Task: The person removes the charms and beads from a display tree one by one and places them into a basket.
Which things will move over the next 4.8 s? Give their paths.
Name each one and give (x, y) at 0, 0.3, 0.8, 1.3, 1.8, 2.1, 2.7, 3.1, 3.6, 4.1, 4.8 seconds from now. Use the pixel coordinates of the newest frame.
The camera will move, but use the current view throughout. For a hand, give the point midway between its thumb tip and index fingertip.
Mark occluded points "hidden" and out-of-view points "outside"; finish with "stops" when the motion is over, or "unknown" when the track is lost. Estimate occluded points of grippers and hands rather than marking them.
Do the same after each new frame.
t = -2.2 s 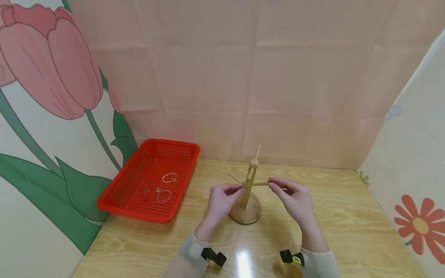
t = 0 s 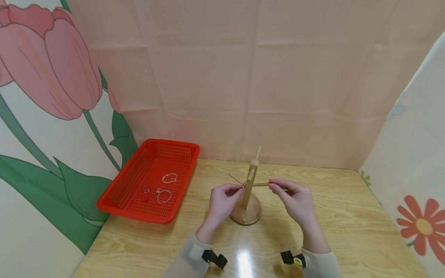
pale pink bead bracelet: (244, 185) (244, 185) (244, 184) (241, 185) (231, 183) (227, 182) (224, 181) (225, 181) (221, 184) (213, 187) (196, 181)
left hand: (253, 189) (252, 189) (252, 188) (248, 186) (238, 179) (236, 178) (232, 176) (232, 177) (229, 181) (220, 185) (202, 177)

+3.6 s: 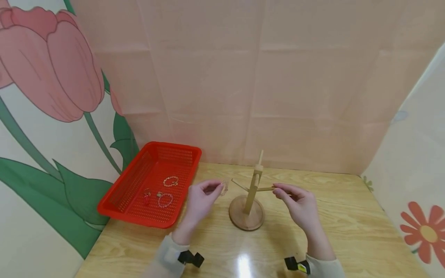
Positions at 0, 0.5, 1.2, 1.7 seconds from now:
pale pink bead bracelet: (224, 188) (215, 191) (198, 184) (190, 180)
left hand: (231, 185) (223, 188) (205, 180) (198, 176)

